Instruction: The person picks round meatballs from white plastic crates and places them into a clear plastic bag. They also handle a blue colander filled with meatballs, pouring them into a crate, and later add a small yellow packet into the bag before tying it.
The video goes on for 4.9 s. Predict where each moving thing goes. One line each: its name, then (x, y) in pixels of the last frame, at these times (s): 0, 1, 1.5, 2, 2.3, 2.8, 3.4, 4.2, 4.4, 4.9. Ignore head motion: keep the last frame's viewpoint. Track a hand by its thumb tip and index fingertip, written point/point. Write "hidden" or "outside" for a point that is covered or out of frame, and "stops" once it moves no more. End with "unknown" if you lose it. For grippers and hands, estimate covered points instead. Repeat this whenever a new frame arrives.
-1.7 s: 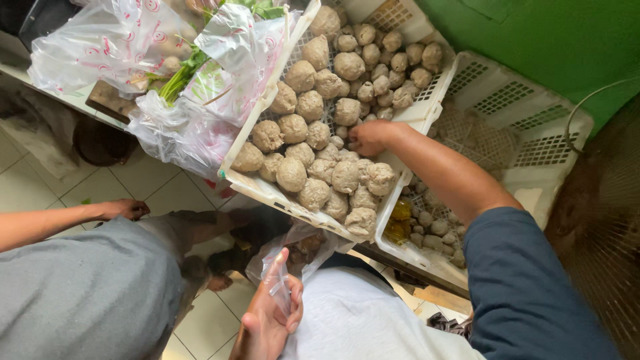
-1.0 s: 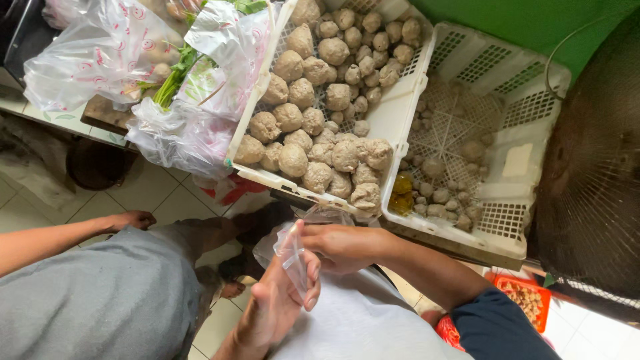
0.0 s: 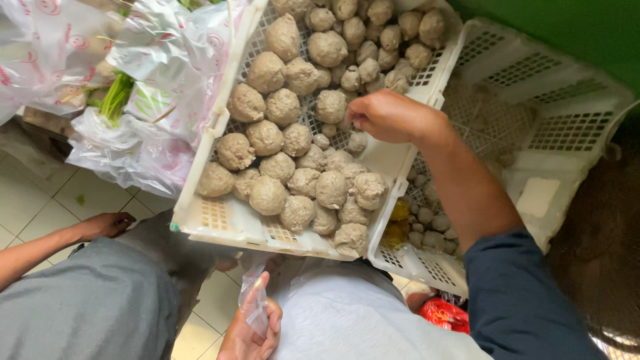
clear plastic bag of meatballs: (270, 275) (308, 284) (302, 282) (304, 275) (304, 275) (307, 276) (308, 277) (239, 281) (215, 302) (88, 281)
left hand: (257, 313)/(267, 279) (238, 344)/(293, 270) (235, 340)/(287, 269) (226, 336)/(279, 272) (229, 323)/(279, 272) (234, 329)/(286, 272) (221, 350)/(279, 272) (175, 301)/(200, 292) (154, 306)/(180, 296) (62, 312)/(76, 298)
right hand: (356, 124)/(350, 120) (445, 235)/(435, 227) (412, 229)/(419, 203) (462, 215)/(468, 208) (452, 246)/(453, 234) (448, 232)/(440, 219) (448, 230)/(455, 216) (445, 241)/(457, 230) (446, 243)/(457, 234) (446, 246)/(457, 238)

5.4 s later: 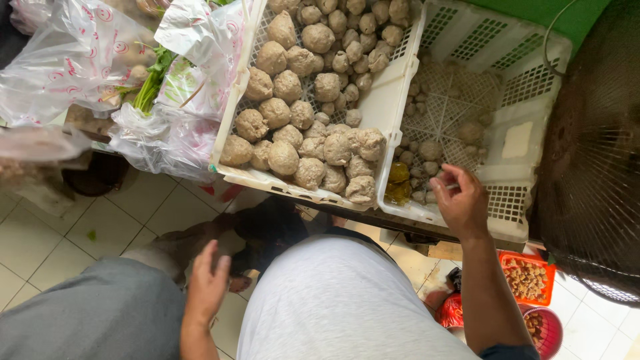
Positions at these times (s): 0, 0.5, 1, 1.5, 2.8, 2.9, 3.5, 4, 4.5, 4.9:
blue plastic colander: (402, 341) (402, 341) (402, 341) (402, 341) (402, 341) (402, 341) (402, 341) (402, 341) (402, 341) outside
batch of grey meatballs: (400, 338) (400, 338) (400, 338) (400, 338) (400, 338) (400, 338) (400, 338) (400, 338) (400, 338) outside
left hand: (225, 259)/(213, 240) (249, 296)/(238, 285) (245, 318)/(243, 317) (232, 298)/(239, 297) (364, 285)/(349, 284) (375, 295)/(362, 293) (377, 288)/(366, 279) (328, 276)/(315, 263) outside/(343, 346) (391, 345)/(378, 331)
right hand: (430, 181)/(441, 165) (385, 151)/(357, 129) (377, 156)/(348, 126) (362, 156)/(343, 121) outside outside outside outside outside outside

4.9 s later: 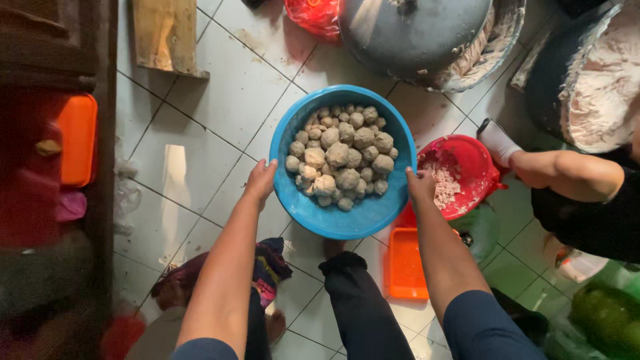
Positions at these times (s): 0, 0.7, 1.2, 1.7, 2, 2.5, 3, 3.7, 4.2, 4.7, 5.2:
blue plastic colander: (343, 162) (293, 225) (209, 285) outside outside hidden hidden hidden hidden hidden hidden
batch of grey meatballs: (341, 156) (292, 207) (198, 302) outside hidden hidden hidden hidden hidden hidden hidden
left hand: (277, 163)/(269, 163) (216, 249)/(216, 250) outside outside unknown
right hand: (405, 157)/(414, 164) (372, 193)/(377, 200) (322, 185)/(321, 176) outside/(47, 356) unknown

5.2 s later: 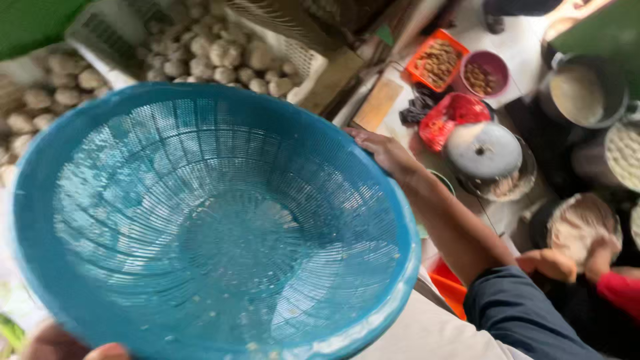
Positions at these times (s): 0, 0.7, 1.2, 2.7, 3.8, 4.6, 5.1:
blue plastic colander: (220, 225) (495, 240) (438, 211) stops
left hand: (105, 255)/(105, 239) (324, 247)/(321, 251) (294, 292)/(296, 301) (219, 349)/(222, 350) (139, 355)/(137, 351) (208, 354)/(208, 349) (209, 357)/(211, 351)
right hand: (357, 139)/(342, 134) (503, 278)/(508, 279) (459, 264)/(459, 272) (259, 158)/(257, 147) (261, 152)/(260, 146) (278, 185)/(273, 177) (274, 176)/(279, 173)

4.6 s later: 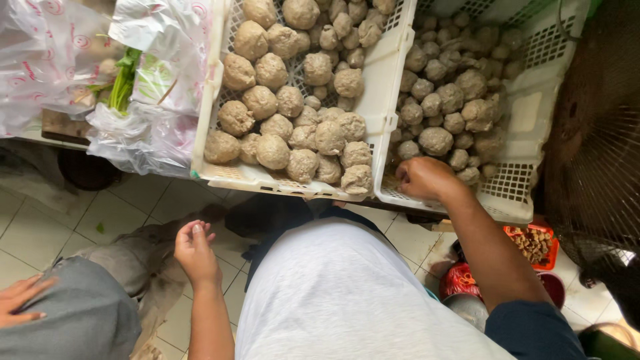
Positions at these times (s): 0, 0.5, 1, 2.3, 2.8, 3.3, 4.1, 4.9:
clear plastic bag with red print: (150, 22) (150, 22) (150, 22) (150, 22) (150, 22) (150, 22) (150, 22) outside
large round meatball: (272, 151) (272, 151) (272, 151) (272, 151) (272, 151) (261, 156) (330, 99) (330, 99)
left hand: (197, 227)/(199, 222) (196, 230)/(198, 225) (203, 226)/(206, 222) (162, 117)/(144, 102) (177, 87)/(174, 70) (142, 203)/(139, 195) (149, 181)/(144, 172) outside/(141, 5)
right hand: (403, 191)/(400, 179) (410, 184)/(410, 183) (425, 191)/(424, 192) (435, 165)/(444, 160) (413, 153)/(420, 144) (267, 176)/(240, 169) (331, 127)/(329, 97) (438, 176)/(449, 170)

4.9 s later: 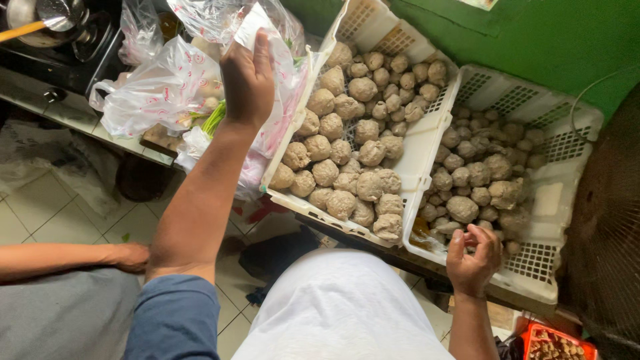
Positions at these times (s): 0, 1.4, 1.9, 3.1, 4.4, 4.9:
clear plastic bag with red print: (265, 50) (382, 237) (277, 271) (270, 252) (202, 257) (213, 278)
left hand: (267, 38)/(270, 62) (332, 281)/(313, 218) (161, 317)/(223, 245) (275, 248)/(274, 264) (236, 265)/(218, 230) (272, 248)/(250, 224)
right hand: (459, 235)/(470, 231) (428, 213)/(423, 207) (358, 247)/(351, 249) (283, 242)/(280, 240) (302, 222)/(304, 205) (358, 160)/(364, 137)

